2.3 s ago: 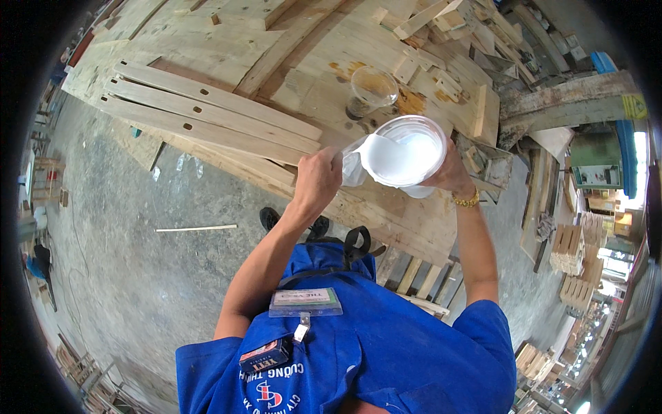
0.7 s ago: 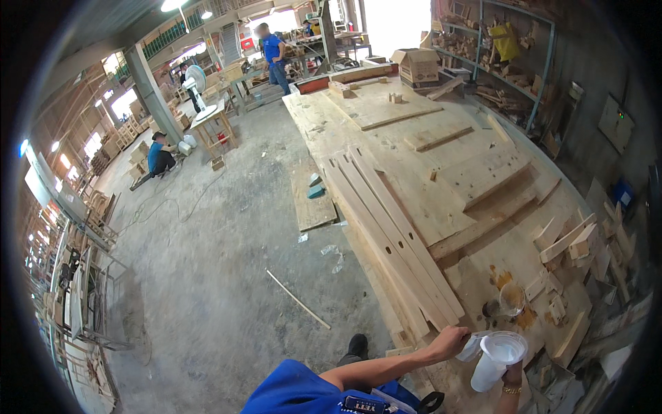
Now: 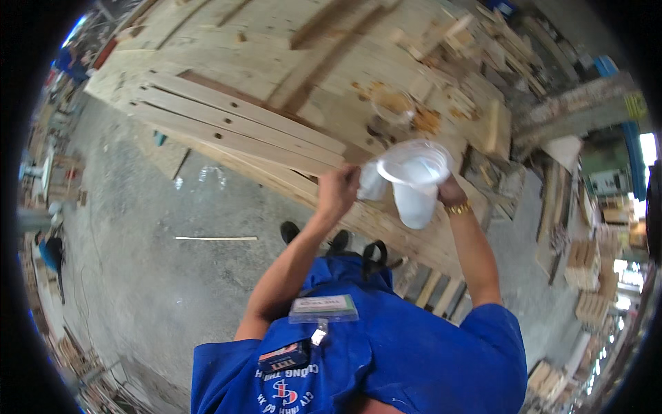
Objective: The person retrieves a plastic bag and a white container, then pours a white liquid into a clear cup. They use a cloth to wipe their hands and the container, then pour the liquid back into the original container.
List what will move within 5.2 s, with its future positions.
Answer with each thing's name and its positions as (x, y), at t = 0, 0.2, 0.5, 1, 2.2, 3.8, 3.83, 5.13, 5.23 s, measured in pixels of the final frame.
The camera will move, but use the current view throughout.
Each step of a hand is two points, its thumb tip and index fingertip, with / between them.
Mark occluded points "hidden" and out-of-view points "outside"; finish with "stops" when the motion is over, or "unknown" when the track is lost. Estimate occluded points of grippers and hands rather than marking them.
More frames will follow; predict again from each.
plastic cup of white glue: (415, 181) (418, 191) (420, 189) (416, 197) (445, 136) stops
small clear plastic bag: (371, 180) (373, 184) (375, 179) (376, 180) (356, 181) (343, 177) (342, 175) (352, 166) (357, 175)
left hand: (357, 172)/(360, 170) (360, 178)/(361, 178) (358, 171)/(359, 170) (357, 174)/(358, 172) (354, 173)/(353, 175) (347, 169)/(347, 171) (346, 168)/(345, 171) (360, 207)/(335, 202) (378, 224)/(350, 220)
right hand: (437, 180)/(420, 155) (439, 184)/(418, 158) (442, 165)/(411, 161) (448, 164)/(397, 167) (431, 152)/(455, 131) (471, 183)/(474, 158) (471, 183)/(474, 158) (567, 236)/(560, 231) (561, 232)/(554, 227)

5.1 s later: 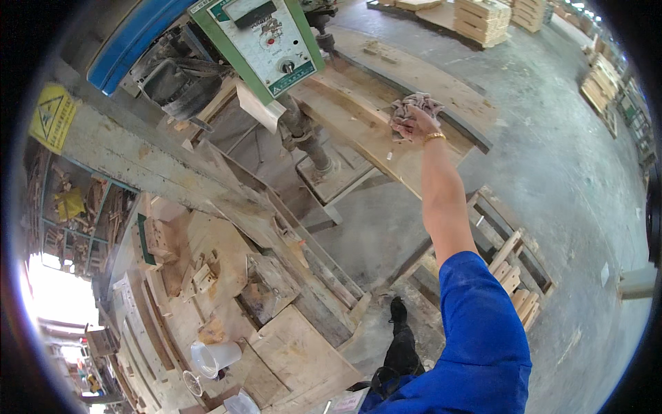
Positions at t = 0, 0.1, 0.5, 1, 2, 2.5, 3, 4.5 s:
stained pinkish rag: (415, 116) (404, 119) (372, 161) (262, 309) outside outside outside outside
left hand: outside outside outside outside/(226, 412) unknown
right hand: (401, 103)/(395, 111) (397, 108)/(390, 116) (347, 125)/(347, 124) (272, 258)/(263, 233) outside outside outside outside

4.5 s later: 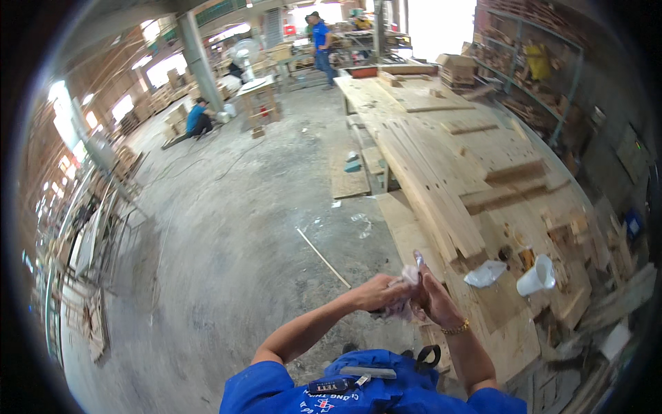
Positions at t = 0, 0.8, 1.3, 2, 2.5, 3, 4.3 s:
stained pinkish rag: (403, 294) (392, 262) (389, 275) (401, 261) (388, 270) (369, 266) (355, 277)
left hand: (406, 286)/(401, 294) (372, 245)/(394, 244) (365, 244)/(397, 242) (394, 285)/(409, 251) (388, 285)/(394, 269) (371, 288)/(378, 274) (357, 280)/(373, 254)
right hand: (431, 276)/(416, 262) (455, 300)/(405, 271) (453, 305)/(416, 288) (422, 274)/(419, 270) (382, 307)/(393, 305) (405, 278)/(398, 295) (387, 291)/(363, 270)

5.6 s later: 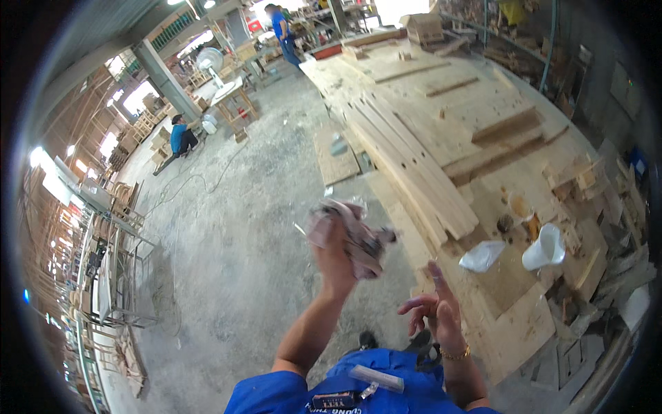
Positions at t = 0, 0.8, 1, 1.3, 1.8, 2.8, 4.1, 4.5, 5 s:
stained pinkish rag: (352, 238) (381, 285) (373, 300) (325, 305) (287, 297) (315, 158) (254, 131) (287, 128) (323, 145)
left hand: (338, 217)/(347, 216) (382, 289)/(384, 281) (374, 301)/(379, 292) (323, 302)/(327, 301) (267, 289)/(277, 281) (287, 167)/(300, 157) (241, 132)/(251, 126) (263, 135)/(276, 130) (312, 140)/(319, 130)
right hand: (435, 301)/(426, 263) (394, 272)/(386, 247) (380, 283)/(372, 255) (371, 276)/(366, 235) (324, 305)/(303, 268) (311, 139)/(314, 138) (244, 146)/(248, 114) (283, 108)/(312, 93) (344, 144)/(361, 137)

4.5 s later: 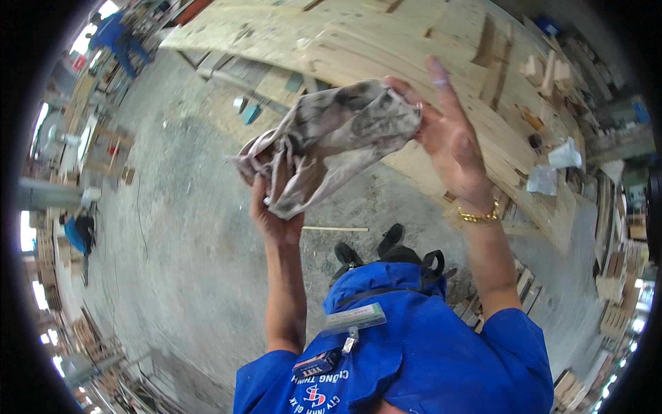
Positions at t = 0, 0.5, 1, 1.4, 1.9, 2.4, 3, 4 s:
clear cup of brown liquid: (539, 132) (539, 132) (539, 132) (539, 132) (539, 132) (539, 132) (539, 132) (569, 179)
stained pinkish rag: (323, 143) (367, 141) (413, 109) (382, 11) (444, 9) (483, 83) (500, 94) (500, 94)
left hand: (256, 178)/(265, 153) (378, 145)/(363, 119) (403, 102)/(410, 84) outside outside (511, 81)/(505, 66) (530, 174)/(530, 163) (540, 179)/(537, 175)
right hand: (466, 139)/(425, 62) (482, 150)/(446, 115) (533, 89)/(499, 63) (439, 100)/(454, 70) (522, 204)/(516, 201) (555, 208)/(555, 207) (548, 166)/(550, 162) (572, 192)/(576, 167)

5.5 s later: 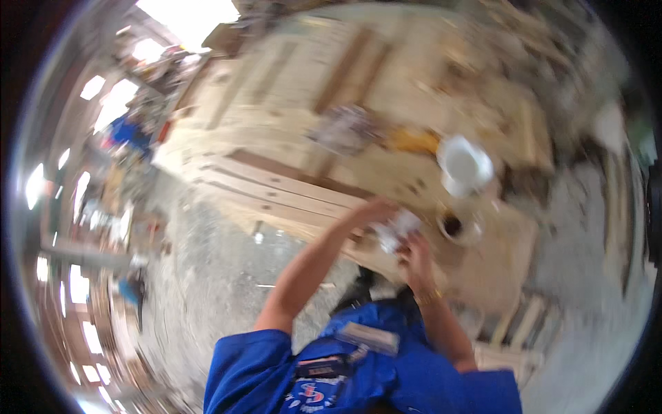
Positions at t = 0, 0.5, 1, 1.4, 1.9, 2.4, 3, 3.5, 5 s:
small clear plastic bag: (396, 229) (393, 218) (207, 275) (185, 306) (181, 273) (149, 209) (144, 209) (138, 200) (141, 181)
left hand: (400, 212)/(406, 209) (371, 202)/(378, 182) (189, 271)/(191, 253) (165, 307)/(173, 289) (189, 262)/(181, 267) (155, 221)/(157, 220) (153, 219)/(153, 217) (147, 205)/(150, 205) (138, 186)/(141, 178)
right hand: (415, 233)/(410, 234) (406, 210)/(408, 206) (207, 248)/(209, 243) (179, 294)/(184, 288) (173, 273)/(173, 277) (126, 193)/(126, 193) (139, 196)/(140, 193) (133, 197)/(130, 195) (144, 181)/(145, 184)

